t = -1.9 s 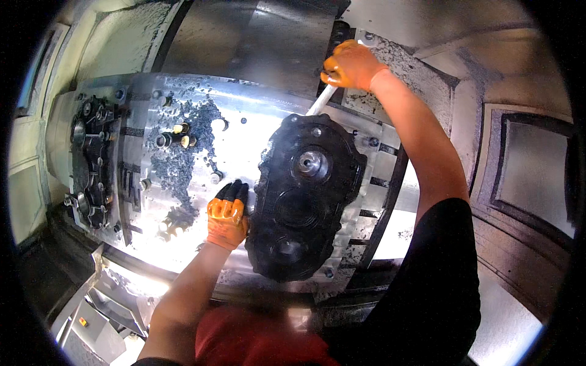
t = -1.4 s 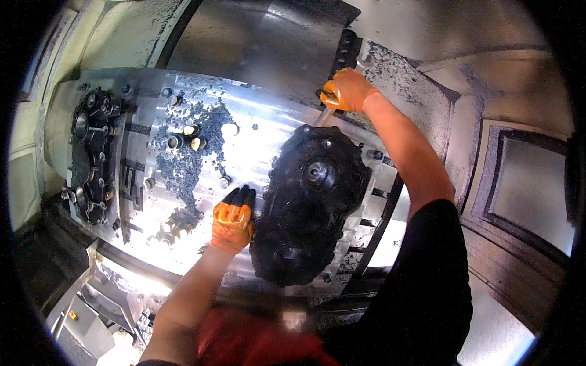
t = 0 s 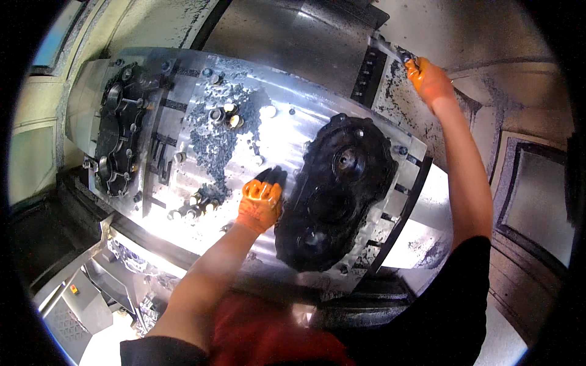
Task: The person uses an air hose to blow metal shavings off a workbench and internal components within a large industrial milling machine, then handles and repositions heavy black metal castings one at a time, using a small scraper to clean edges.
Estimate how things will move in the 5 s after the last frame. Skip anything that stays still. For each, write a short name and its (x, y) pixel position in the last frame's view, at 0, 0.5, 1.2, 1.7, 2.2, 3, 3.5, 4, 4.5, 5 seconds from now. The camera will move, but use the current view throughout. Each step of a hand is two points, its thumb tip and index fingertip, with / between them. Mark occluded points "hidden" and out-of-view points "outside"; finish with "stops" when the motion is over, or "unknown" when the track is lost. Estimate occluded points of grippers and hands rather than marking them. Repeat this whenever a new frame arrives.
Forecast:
black cast gear housing cover with three round bores: (334, 192) (334, 192) (332, 187) (330, 191) (268, 198) (228, 192) (208, 183) (165, 207) (190, 196) (230, 191)
silver combination wrench: (403, 57) (292, 154) (281, 172) stops
left hand: (276, 198)/(282, 180) (268, 208)/(270, 197) (306, 167)/(296, 164) (303, 172)/(299, 168) (225, 184)/(222, 167) (182, 201)/(172, 180) (155, 219)/(135, 190) (147, 232)/(138, 221) (164, 228)/(163, 207) (177, 192)/(190, 178)
right hand: (398, 69)/(403, 74) (266, 143)/(276, 138) (352, 206)/(356, 208) (357, 206)/(355, 209) (287, 220)/(288, 218) (252, 225)/(256, 227) (341, 231)/(359, 222) (340, 237)/(360, 223) (340, 234)/(360, 222) (337, 191)/(346, 177)

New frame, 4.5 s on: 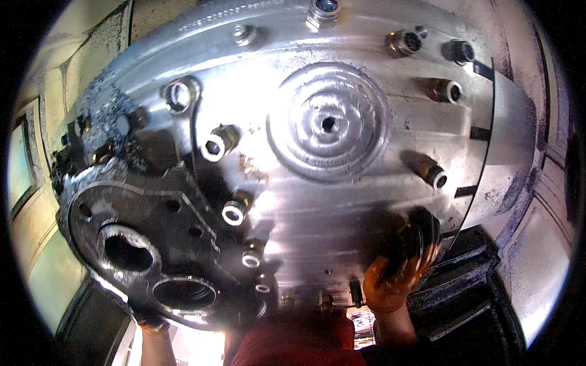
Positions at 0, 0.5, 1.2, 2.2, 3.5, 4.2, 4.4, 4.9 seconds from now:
black cast gear housing cover with three round bores: (156, 261) (173, 258) (185, 275) stops
yellow air blow gun with long nozzle and hose: hidden hidden hidden outside outside (367, 356) (369, 327) (321, 337)
left hand: (149, 304)/(144, 278) (136, 268)/(142, 243) (145, 252)/(151, 229) (220, 335)/(219, 326) (209, 302)/(211, 299) (219, 307)/(223, 306) (214, 300)/(219, 299) (212, 293)/(213, 289)
right hand: (381, 251)/(413, 229) (350, 197)/(362, 156) (339, 174)/(339, 129) outside outside/(362, 353) (359, 350)/(386, 340) (352, 320)/(372, 313) (313, 335)/(313, 327)

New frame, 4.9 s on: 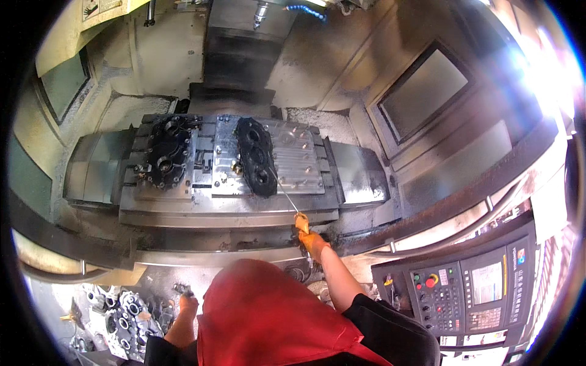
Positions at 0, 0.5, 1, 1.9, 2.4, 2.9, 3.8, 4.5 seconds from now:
black cast gear housing cover with three round bores: (255, 156) (255, 156) (252, 155) (274, 125) (256, 110) (258, 128) (261, 140) (251, 162)
yellow air blow gun with long nozzle and hose: (301, 222) (296, 275) (319, 257) (292, 232) (276, 210) (331, 254) (390, 258) hidden
left hand: (192, 298)/(192, 298) (216, 283)/(203, 272) (266, 201)/(270, 189) (276, 122)/(285, 123) (265, 99)/(273, 102) (259, 125)/(271, 124) (256, 176)/(265, 164) (234, 148)/(229, 148)
right hand: (297, 232)/(295, 233) (295, 281)/(294, 282) (312, 265)/(313, 256) (290, 242)/(286, 242) (275, 218)/(273, 223) (321, 256)/(327, 253) (323, 212)/(323, 220) (266, 162)/(267, 169)

